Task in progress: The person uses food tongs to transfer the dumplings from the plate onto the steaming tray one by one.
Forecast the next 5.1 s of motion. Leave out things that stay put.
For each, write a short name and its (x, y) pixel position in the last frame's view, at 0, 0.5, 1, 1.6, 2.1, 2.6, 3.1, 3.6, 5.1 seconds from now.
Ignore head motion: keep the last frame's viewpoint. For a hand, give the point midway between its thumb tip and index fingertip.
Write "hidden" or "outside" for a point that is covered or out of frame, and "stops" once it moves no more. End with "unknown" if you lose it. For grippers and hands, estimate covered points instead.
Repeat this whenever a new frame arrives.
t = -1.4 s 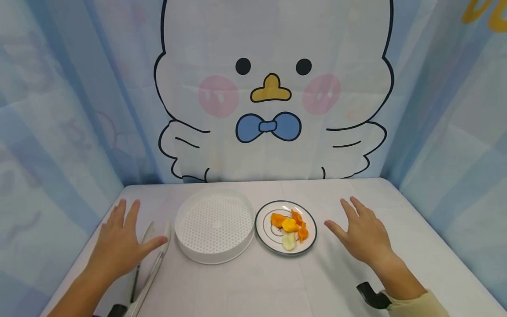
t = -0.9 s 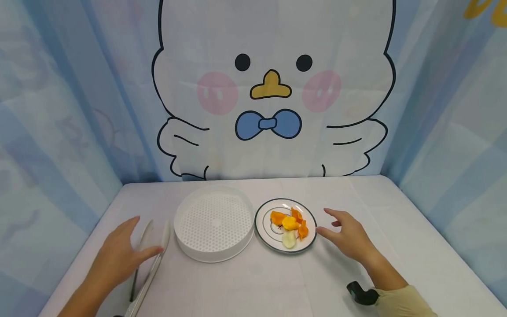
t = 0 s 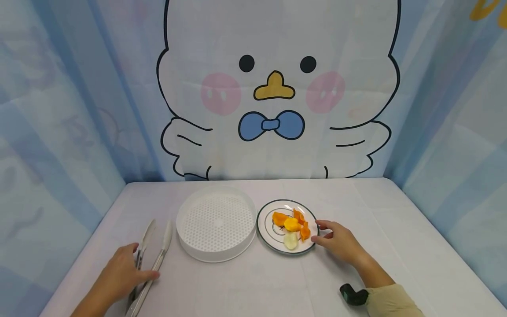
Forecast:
white-tipped metal tongs: (148, 268) (144, 260) (143, 258) (135, 239) (175, 236) (207, 241) (237, 246) (249, 246) (258, 246)
left hand: (152, 258) (144, 258) (143, 258) (137, 238) (175, 237) (209, 240) (239, 245) (252, 247) (259, 247)

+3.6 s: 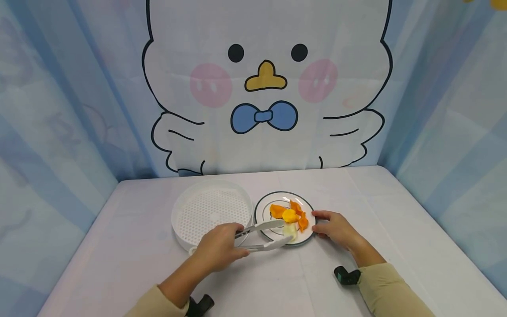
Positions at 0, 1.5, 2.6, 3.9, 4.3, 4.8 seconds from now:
white-tipped metal tongs: (245, 240) (254, 240) (227, 228) (175, 213) (188, 213) (215, 216)
pale white dumpling: (291, 231) (288, 230) (270, 214) (212, 193) (229, 195) (229, 195)
left hand: (248, 241) (256, 241) (230, 228) (178, 212) (191, 212) (219, 214)

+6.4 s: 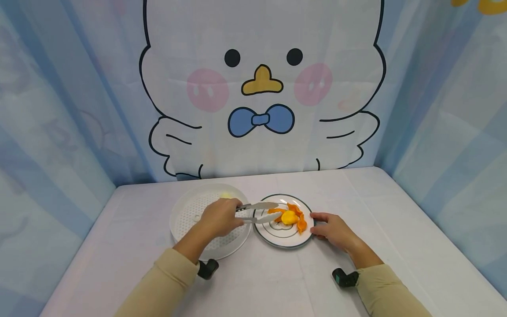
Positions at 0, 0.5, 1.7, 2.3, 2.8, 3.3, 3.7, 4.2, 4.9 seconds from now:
white-tipped metal tongs: (242, 214) (239, 215) (175, 208) (171, 210) (174, 208) (202, 210) (226, 214) (242, 217) (250, 220)
orange dumpling: (275, 212) (277, 213) (222, 194) (214, 199) stops
left hand: (244, 215) (242, 215) (182, 207) (176, 210) (179, 207) (208, 208) (231, 214) (246, 217) (254, 221)

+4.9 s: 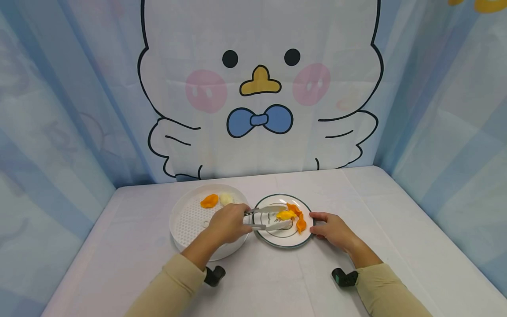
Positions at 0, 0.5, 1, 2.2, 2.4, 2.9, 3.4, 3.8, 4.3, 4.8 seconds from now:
white-tipped metal tongs: (250, 220) (247, 219) (227, 214) (178, 220) (176, 222) (177, 219) (201, 219) (229, 222) (252, 228) (262, 230)
yellow dumpling: (285, 215) (286, 213) (270, 203) (222, 199) (220, 202) (223, 209) stops
left hand: (253, 221) (252, 220) (234, 214) (185, 219) (183, 221) (183, 219) (208, 218) (234, 222) (256, 228) (265, 230)

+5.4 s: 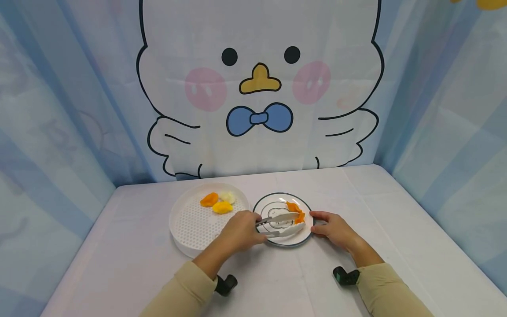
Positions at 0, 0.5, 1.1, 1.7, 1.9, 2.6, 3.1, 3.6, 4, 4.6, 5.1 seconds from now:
white-tipped metal tongs: (261, 229) (241, 224) (199, 219) (196, 220) (197, 220) (204, 211) (231, 211) (252, 212) (256, 211) (254, 212) (248, 210)
orange dumpling: (299, 218) (287, 209) (242, 199) (236, 203) (236, 203) (237, 208) stops
left hand: (265, 229) (248, 223) (207, 218) (203, 221) (204, 220) (209, 212) (236, 212) (254, 211) (258, 211) (256, 212) (250, 211)

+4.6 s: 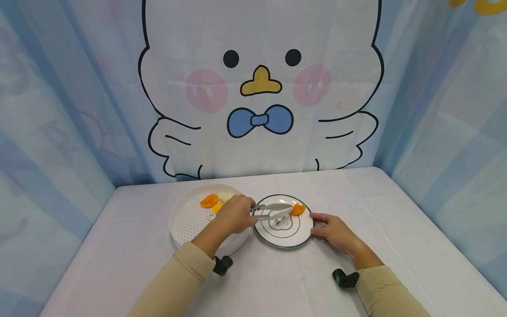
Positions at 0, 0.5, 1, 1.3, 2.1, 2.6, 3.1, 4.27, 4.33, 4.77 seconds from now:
white-tipped metal tongs: (254, 213) (248, 211) (206, 212) (176, 220) (146, 228) (147, 222) (171, 217) (241, 248) (242, 250) (252, 254)
orange dumpling: (298, 210) (292, 202) (256, 193) (229, 195) (197, 202) (197, 207) stops
left hand: (257, 213) (250, 212) (212, 212) (183, 219) (152, 226) (153, 222) (175, 216) (245, 246) (247, 247) (257, 251)

